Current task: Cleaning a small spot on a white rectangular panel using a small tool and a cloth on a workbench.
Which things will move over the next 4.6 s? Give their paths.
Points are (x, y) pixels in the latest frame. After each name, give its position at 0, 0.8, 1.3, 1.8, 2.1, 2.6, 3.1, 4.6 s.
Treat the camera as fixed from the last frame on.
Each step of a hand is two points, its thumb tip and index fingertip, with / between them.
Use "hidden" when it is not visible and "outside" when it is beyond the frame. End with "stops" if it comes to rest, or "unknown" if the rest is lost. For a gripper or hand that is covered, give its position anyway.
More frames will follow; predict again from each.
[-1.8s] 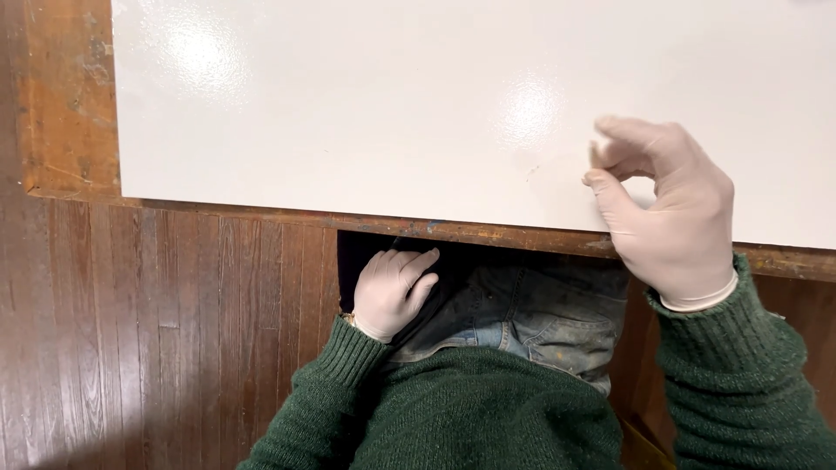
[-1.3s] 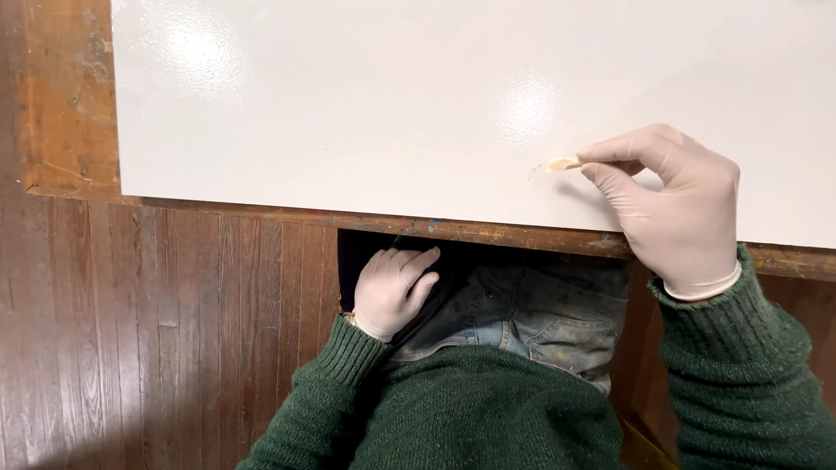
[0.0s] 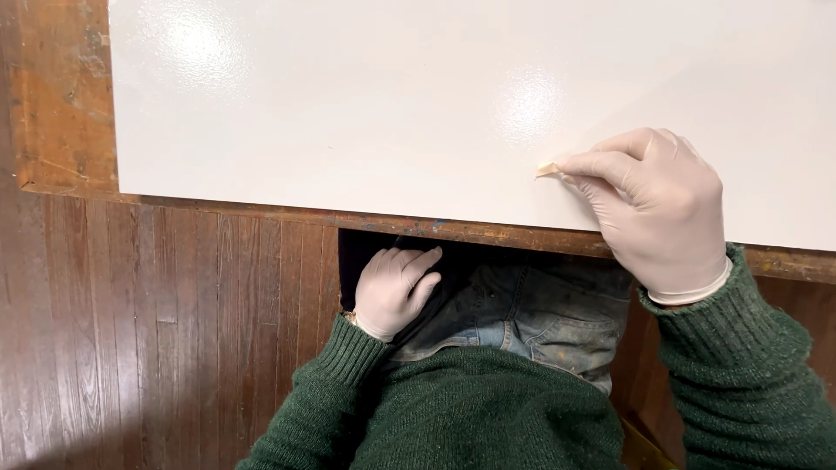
small pale wooden stick: (549, 170) (565, 163) (559, 179) (555, 173) (562, 179) (549, 176) (559, 184) (561, 160)
right hand: (564, 175)/(569, 165) (591, 173)/(593, 167) (571, 195)/(572, 193) (574, 191)/(569, 191) (579, 194)/(576, 194) (571, 193)/(568, 192) (581, 191)/(583, 191) (584, 160)/(586, 155)

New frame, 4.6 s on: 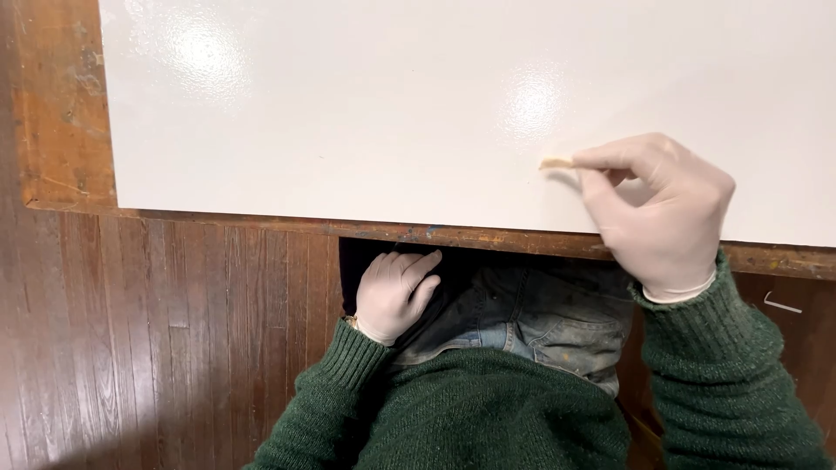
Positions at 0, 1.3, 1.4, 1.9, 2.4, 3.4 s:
small pale wooden stick: (558, 162) (553, 165) (542, 180) (496, 261) (488, 321) hidden
left hand: (439, 277)/(435, 254) (437, 276)/(434, 253) (437, 276)/(433, 253) (435, 275)/(433, 253) (432, 269)/(435, 249) (427, 257)/(432, 243)
right hand: (581, 161)/(583, 156) (579, 166)/(576, 165) (572, 172)/(569, 171) (528, 261)/(518, 266) (507, 319)/(502, 316) outside

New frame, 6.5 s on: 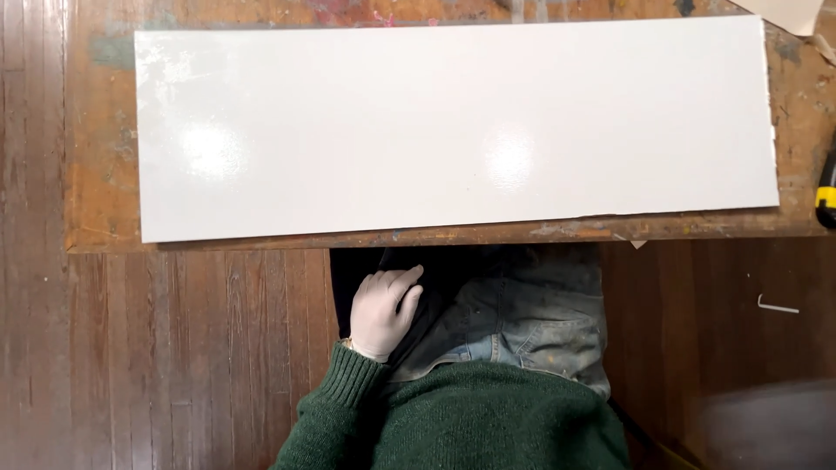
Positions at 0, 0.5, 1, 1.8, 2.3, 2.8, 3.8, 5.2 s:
grey cloth rag: hidden (650, 385) (555, 356) (503, 326) (491, 341) (571, 351) (532, 320) (505, 301)
left hand: (420, 287)/(418, 268) (435, 306)/(440, 282) (549, 393)/(566, 319) (461, 309)/(457, 309) (460, 343)/(443, 340) (468, 350)/(482, 300) (528, 351)/(540, 339) (522, 347)/(498, 264)

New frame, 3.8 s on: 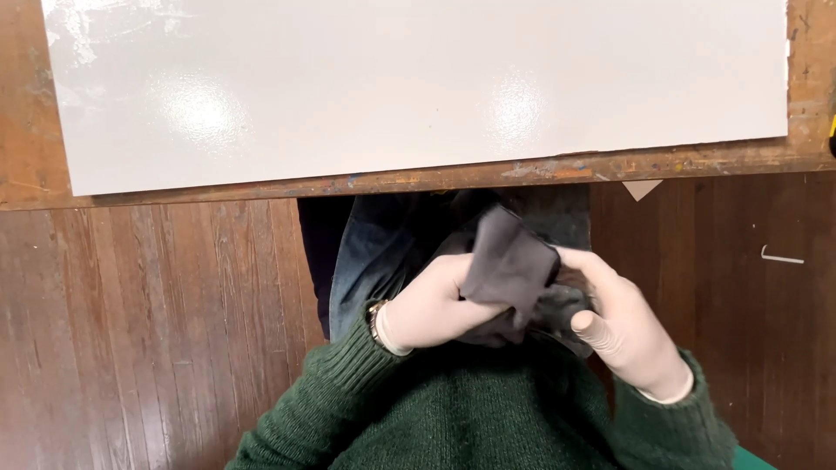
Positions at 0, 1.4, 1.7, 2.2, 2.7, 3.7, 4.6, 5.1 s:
grey cloth rag: (509, 272) (477, 249) (486, 221) (496, 221) (499, 216) (494, 221) (501, 210) (551, 237)
left hand: (505, 304)/(519, 292) (494, 298)/(474, 211) (497, 279)/(464, 185) (504, 248)/(480, 165) (505, 240)/(474, 161) (501, 246)/(474, 167) (505, 238)/(478, 159) (550, 283)/(537, 185)
right hand: (571, 320)/(541, 271) (489, 165)/(515, 165) (498, 124)/(526, 130) (478, 111)/(508, 113) (469, 112)/(497, 108) (460, 122)/(488, 116) (485, 101)/(515, 101) (557, 119)/(581, 126)

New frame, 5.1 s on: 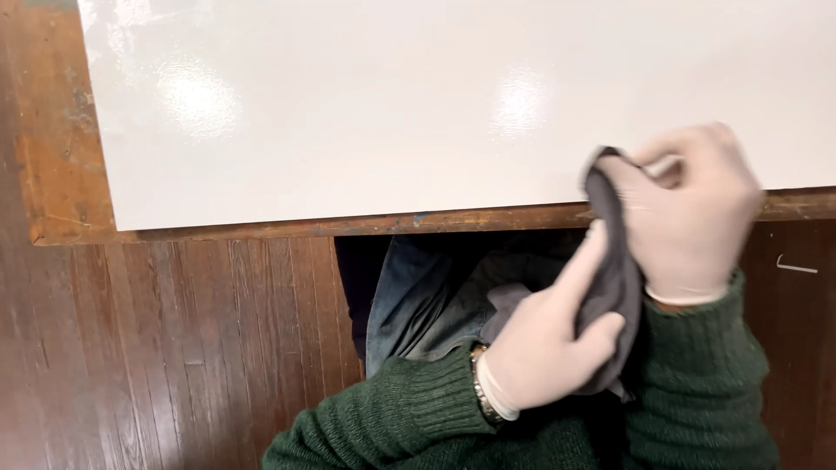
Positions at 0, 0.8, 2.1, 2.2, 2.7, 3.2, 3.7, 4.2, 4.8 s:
grey cloth rag: (615, 277) (554, 260) (523, 331) (523, 330) (531, 326) (536, 323) (530, 317) (492, 325) (467, 321)
left hand: (618, 330)/(603, 221) (564, 290)/(539, 209) (531, 353)/(533, 307) (535, 352)/(535, 306) (540, 344)/(536, 306) (545, 339)/(539, 302) (546, 324)/(544, 293) (504, 311)/(510, 284) (482, 315)/(493, 284)
right hand: (622, 146)/(651, 156) (512, 148)/(548, 146) (522, 415)/(537, 394) (527, 413)/(542, 392) (545, 400)/(557, 380) (555, 392)/(565, 372) (529, 362)/(549, 346) (475, 347)/(478, 329) (462, 342)/(464, 330)

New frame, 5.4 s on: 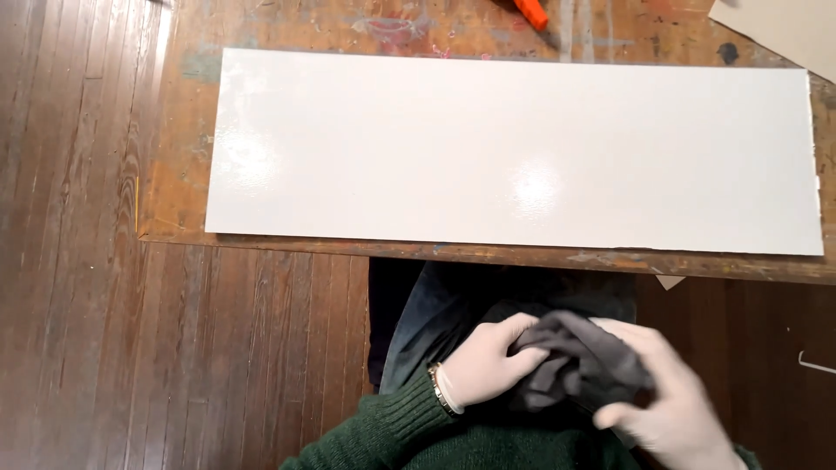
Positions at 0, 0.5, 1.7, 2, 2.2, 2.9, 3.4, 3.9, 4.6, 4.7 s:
grey cloth rag: (579, 362) (660, 386) (582, 361) (577, 354) (600, 370) outside (716, 407) (561, 394) (563, 337) (567, 339)
left hand: (541, 360)/(545, 343) (506, 362)/(515, 341) (538, 346)/(542, 332) (529, 355)/(541, 341) (524, 365)/(539, 352) outside/(644, 441) (537, 416)/(561, 407) (474, 447)/(506, 414) (500, 382)/(509, 331) (496, 375)/(500, 349)
right hand: (613, 395)/(613, 338) (647, 404)/(666, 384) (635, 389)/(629, 386) (649, 385)/(640, 384) (704, 389)/(688, 388) outside/(780, 448) outside (679, 430)/(666, 426) (613, 370)/(610, 363) (621, 374)/(636, 365)

